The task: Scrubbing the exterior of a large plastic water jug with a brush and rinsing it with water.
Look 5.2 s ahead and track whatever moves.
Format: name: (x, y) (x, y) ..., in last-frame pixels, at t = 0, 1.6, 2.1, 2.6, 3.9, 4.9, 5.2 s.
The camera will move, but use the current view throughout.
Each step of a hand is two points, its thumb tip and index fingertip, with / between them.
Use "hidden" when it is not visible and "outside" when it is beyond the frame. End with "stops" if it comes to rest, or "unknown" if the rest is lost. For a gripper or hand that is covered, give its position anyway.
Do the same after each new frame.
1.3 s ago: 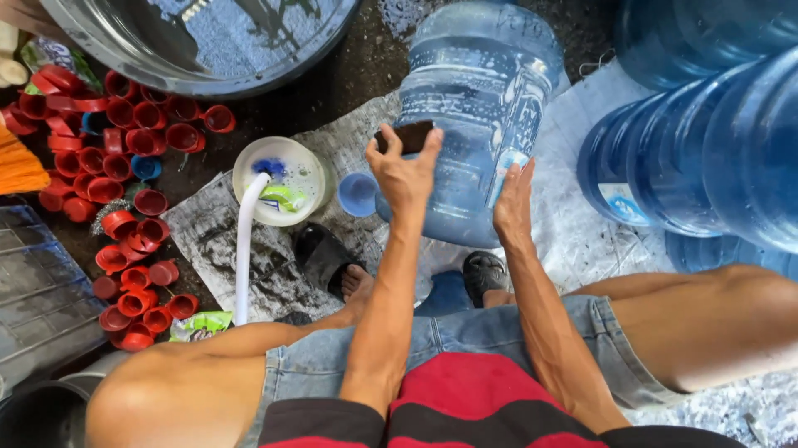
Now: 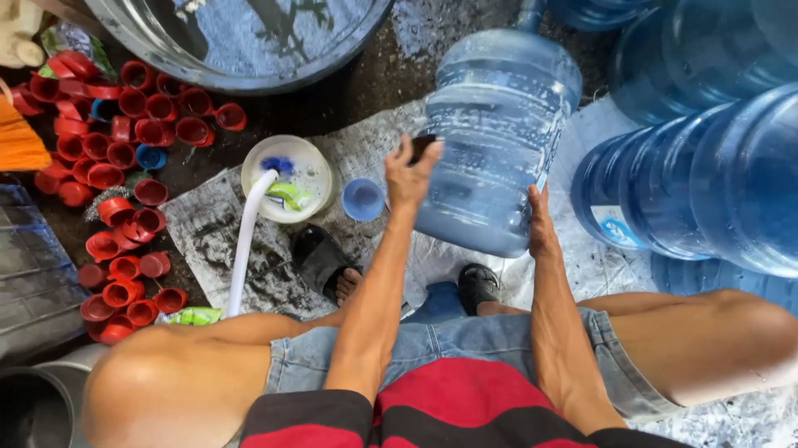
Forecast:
large clear blue water jug with Vit label: (496, 139) (476, 136) (474, 134) (473, 134) (473, 137) (466, 139) (463, 141)
dark brown hand scrub brush: (420, 148) (452, 178) (418, 164) (417, 165) (465, 234) (447, 227) (430, 233)
left hand: (439, 147)/(407, 141) (488, 194)/(445, 151) (451, 175)/(402, 141) (452, 175)/(401, 142) (489, 251)/(459, 211) (478, 246)/(438, 198) (463, 249)/(412, 210)
right hand: (530, 176)/(545, 167) (506, 177)/(526, 177) unknown

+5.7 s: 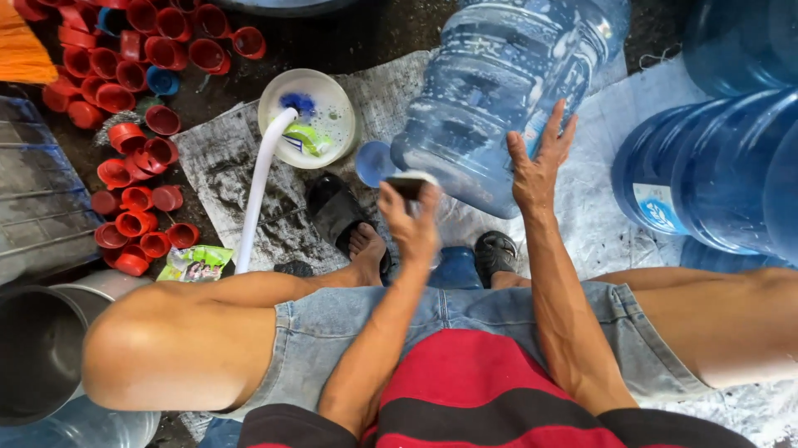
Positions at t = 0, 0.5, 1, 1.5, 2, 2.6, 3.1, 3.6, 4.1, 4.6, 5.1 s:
large clear blue water jug with Vit label: (505, 93) (506, 93) (512, 89) (517, 90) (530, 91) (545, 96) (535, 95) (539, 102) (556, 102) (564, 94) (549, 93)
dark brown hand scrub brush: (409, 185) (433, 193) (447, 184) (408, 141) (463, 174) (414, 157) (468, 211) (407, 164) (457, 174) (464, 154) (436, 140)
left hand: (438, 191)/(387, 183) (470, 200)/(412, 190) (479, 201)/(426, 159) (440, 152)/(388, 128) (495, 199)/(449, 142) (441, 170)/(398, 142) (502, 229)/(440, 184) (416, 165)/(393, 163) (491, 193)/(450, 148) (490, 176)/(456, 130) (472, 158)/(422, 123)
right hand: (505, 130)/(563, 100) (496, 134)/(555, 102) (510, 142)/(566, 112) (506, 139)/(563, 108) (542, 152)/(591, 125) (521, 141)/(599, 138) (519, 137)/(596, 135) (523, 144)/(599, 138) (574, 161)/(611, 152) (574, 159)/(613, 150) (547, 147)/(604, 139)

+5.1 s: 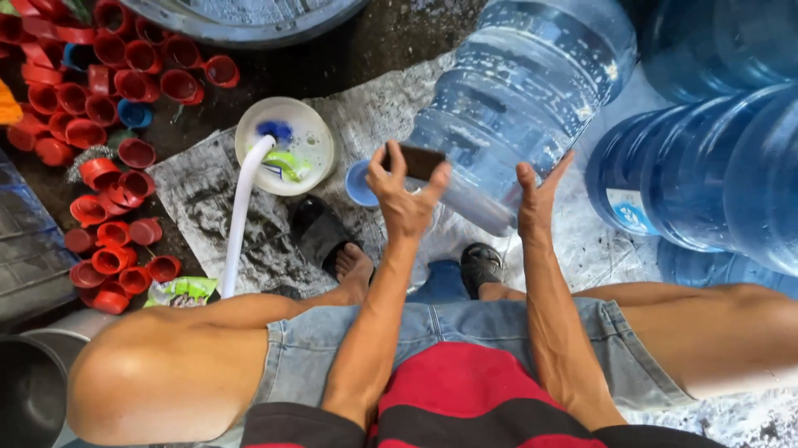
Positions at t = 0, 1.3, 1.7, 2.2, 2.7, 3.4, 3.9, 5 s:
large clear blue water jug with Vit label: (521, 109) (531, 102) (508, 102) (504, 91) (515, 103) (514, 103) (524, 98) (534, 110)
dark brown hand scrub brush: (415, 162) (436, 190) (428, 164) (469, 195) (391, 154) (399, 182) (414, 165) (410, 148)
left hand: (451, 177)/(401, 146) (469, 200)/(411, 170) (456, 179)/(412, 135) (495, 219)/(467, 163) (400, 157)/(379, 149) (395, 180)/(383, 180) (438, 170)/(399, 141) (417, 148)/(399, 145)
right hand: (523, 162)/(576, 151) (549, 172)/(576, 166) (530, 161)/(547, 131) (493, 156)/(569, 131) (521, 164)/(582, 143) (515, 169)/(583, 143) (538, 171)/(583, 154) (532, 164)/(600, 158)

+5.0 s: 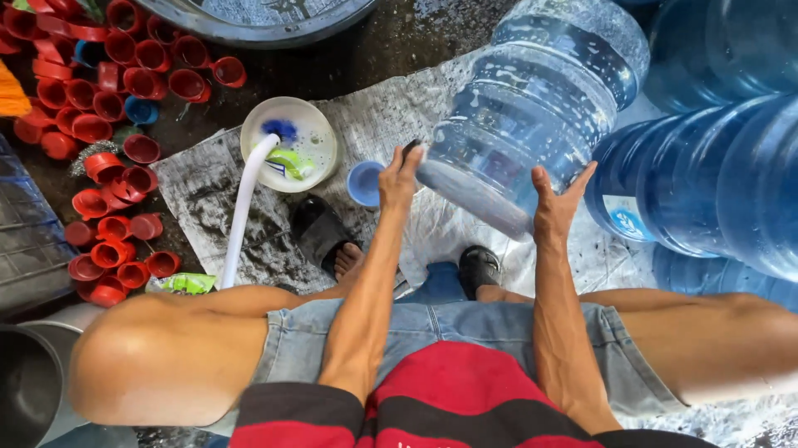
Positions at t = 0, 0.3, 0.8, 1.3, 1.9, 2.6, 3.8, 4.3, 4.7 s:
large clear blue water jug with Vit label: (534, 115) (538, 114) (539, 112) (538, 100) (554, 104) (558, 108) (541, 107) (541, 94) (553, 108)
dark brown hand scrub brush: (411, 149) (421, 184) (392, 147) (440, 166) (455, 148) (456, 157) (424, 167) (447, 157) (422, 135)
left hand: (419, 149)/(401, 146) (435, 198)/(405, 172) (401, 142)/(383, 137) (472, 190)/(423, 140) (494, 181)/(464, 134) (488, 179)/(452, 131) (446, 169)/(406, 158) (483, 186)/(435, 136) (437, 136)/(408, 127)
right hand: (531, 167)/(597, 162) (539, 167)/(598, 164) (555, 170)/(594, 168) (518, 143)/(592, 140) (536, 160)/(598, 155) (546, 164)/(603, 159) (538, 163)/(598, 154) (524, 137)/(592, 148) (543, 152)/(606, 160)

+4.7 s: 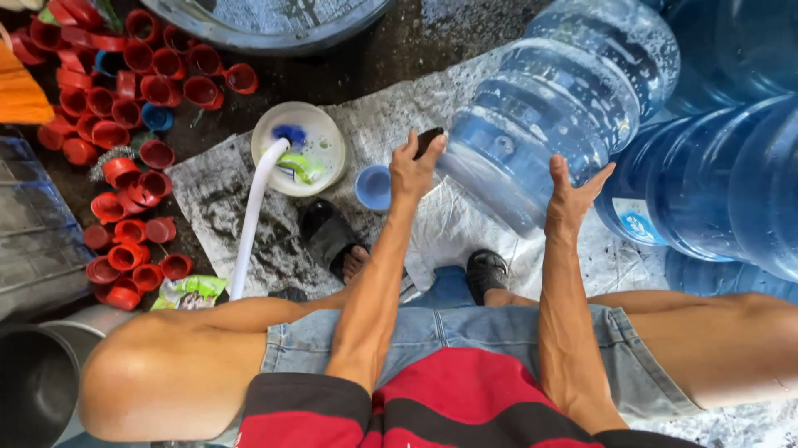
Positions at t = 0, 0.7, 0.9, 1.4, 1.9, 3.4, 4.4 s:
large clear blue water jug with Vit label: (559, 112) (559, 114) (563, 117) (554, 115) (553, 116) (540, 107) (541, 105)
dark brown hand scrub brush: (428, 141) (436, 127) (472, 176) (439, 173) (412, 148) (421, 143) (458, 190)
left hand: (443, 141)/(414, 134) (444, 128)/(427, 127) (503, 196)/(458, 148) (458, 174)/(430, 164) (415, 138)/(407, 134) (441, 151)/(410, 129) (494, 205)/(454, 163)
right hand: (548, 155)/(614, 163) (569, 165)/(616, 169) (575, 173)/(616, 174) (568, 169)/(611, 170) (577, 175)/(612, 170) (517, 153)/(586, 153) (537, 157)/(594, 160)

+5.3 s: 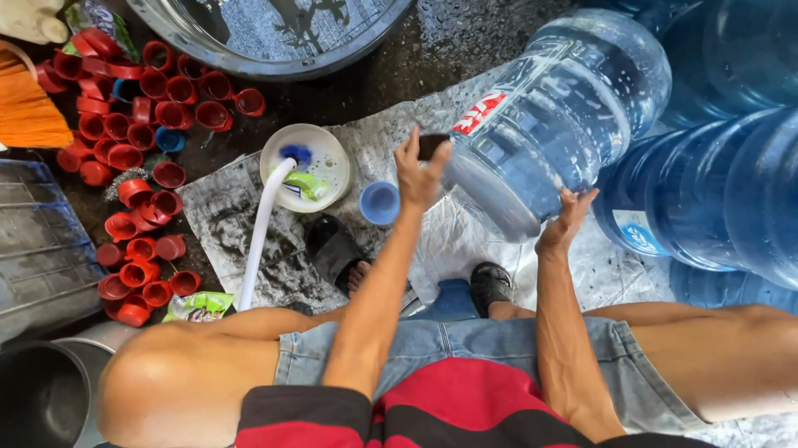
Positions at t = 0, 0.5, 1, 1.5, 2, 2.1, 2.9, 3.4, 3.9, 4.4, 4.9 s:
large clear blue water jug with Vit label: (556, 122) (534, 127) (535, 124) (531, 125) (526, 126) (526, 129) (545, 133) (551, 133) (552, 135) (544, 134) (541, 132)
dark brown hand scrub brush: (431, 147) (443, 172) (433, 161) (416, 171) (471, 221) (432, 200) (465, 206) (434, 152) (447, 169) (458, 209) (426, 192)
left hand: (452, 150)/(417, 128) (472, 185)/(433, 147) (468, 176)/(408, 140) (439, 178)/(406, 153) (510, 237)/(459, 195) (457, 210)/(412, 184) (502, 231)/(460, 178) (454, 156)/(425, 139) (474, 183)/(439, 158) (490, 219)/(439, 185) (431, 189)/(432, 190)
right hand: (568, 190)/(596, 186) (558, 201)/(567, 195) (520, 170)/(583, 156) (529, 173)/(585, 161) (537, 177)/(588, 166) (535, 173)/(588, 162) (567, 191)/(597, 176) (552, 176)/(606, 176) (547, 181)/(605, 172) (553, 169)/(610, 160) (548, 172)/(605, 165)

